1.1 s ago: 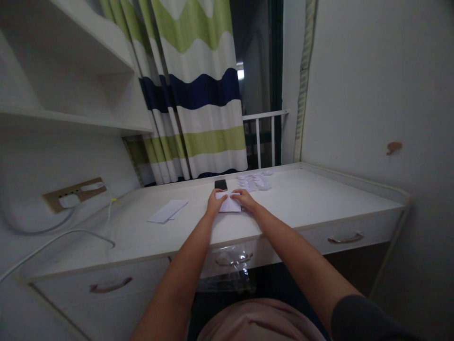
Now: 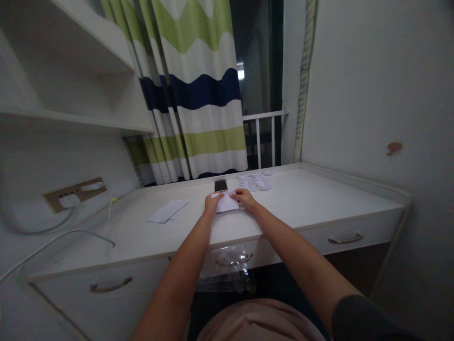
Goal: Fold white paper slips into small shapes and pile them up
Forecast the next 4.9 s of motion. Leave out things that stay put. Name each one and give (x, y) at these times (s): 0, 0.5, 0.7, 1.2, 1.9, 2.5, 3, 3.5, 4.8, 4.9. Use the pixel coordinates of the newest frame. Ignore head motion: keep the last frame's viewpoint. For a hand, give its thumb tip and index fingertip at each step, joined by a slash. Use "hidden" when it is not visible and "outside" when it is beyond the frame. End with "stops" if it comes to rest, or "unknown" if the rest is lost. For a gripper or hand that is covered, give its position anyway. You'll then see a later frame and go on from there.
left hand: (224, 194)/(222, 193) (220, 194)/(220, 195) (220, 193)/(219, 195) (218, 193)/(218, 195) (222, 191)/(222, 193) (229, 199)/(226, 195) (230, 202)/(229, 197) (230, 201)/(227, 196) (226, 198)/(223, 193) (226, 198)/(223, 193)

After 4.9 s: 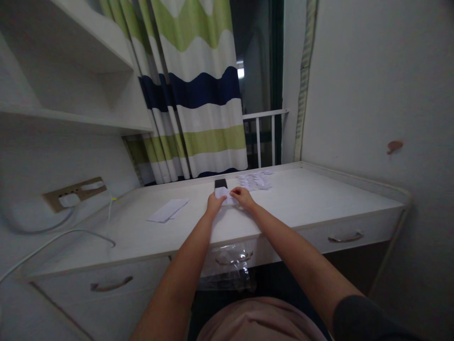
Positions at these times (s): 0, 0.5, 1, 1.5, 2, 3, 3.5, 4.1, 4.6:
white paper slip: (225, 195) (224, 194) (224, 194) (224, 194) (229, 199) (230, 200) stops
left hand: (226, 197)/(223, 193) (224, 195)/(221, 191) (223, 195)/(220, 191) (223, 195)/(220, 191) (229, 196)/(227, 193) (230, 195)/(233, 191) (232, 197)/(230, 190) (235, 200)/(231, 202) (234, 197)/(229, 204)

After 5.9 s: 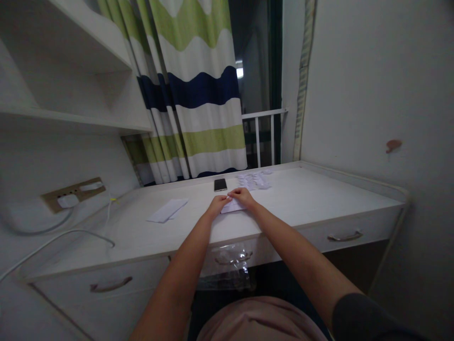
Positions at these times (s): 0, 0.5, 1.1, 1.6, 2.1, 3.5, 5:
white paper slip: (232, 204) (232, 203) (232, 201) (233, 198) (232, 196) (225, 191) (228, 193)
left hand: (234, 198)/(231, 204) (233, 196)/(230, 203) (232, 194)/(230, 202) (230, 191)/(231, 199) (227, 190)/(229, 196) (222, 192)/(223, 189) (227, 193)/(228, 192)
right hand: (227, 195)/(228, 197) (228, 193)/(229, 196) (230, 190)/(231, 193) (233, 188)/(233, 191) (233, 186)/(234, 190) (231, 186)/(230, 185) (231, 188)/(233, 191)

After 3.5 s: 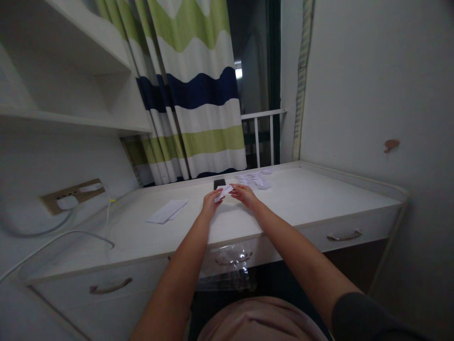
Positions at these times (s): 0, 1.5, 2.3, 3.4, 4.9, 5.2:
left hand: (222, 193)/(223, 189) (226, 193)/(227, 192) (231, 195)/(231, 194) (228, 191)/(228, 193) (228, 195)/(226, 190) (228, 196)/(226, 190)
right hand: (231, 186)/(230, 186) (230, 189)/(233, 191) (234, 184)/(235, 190) (231, 189)/(234, 193) (230, 193)/(229, 187) (229, 195)/(230, 189)

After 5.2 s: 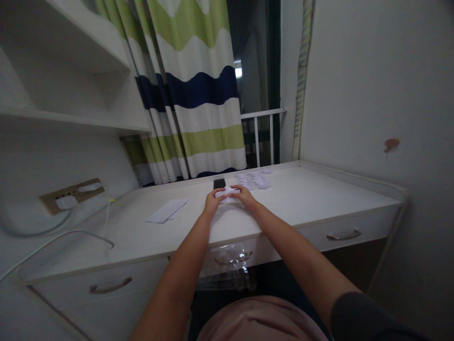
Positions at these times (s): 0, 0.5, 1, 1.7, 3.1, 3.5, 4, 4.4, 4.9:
left hand: (228, 195)/(226, 190) (228, 195)/(225, 190) (228, 194)/(226, 192) (225, 190)/(225, 188) (219, 193)/(222, 192) (218, 193)/(221, 190) (225, 193)/(225, 189) stops
right hand: (229, 195)/(229, 188) (229, 195)/(231, 189) (229, 195)/(231, 191) (230, 191)/(233, 191) (236, 191)/(233, 189) (236, 188)/(231, 189) (236, 187)/(231, 188) (232, 190)/(231, 188) (230, 192)/(229, 189)

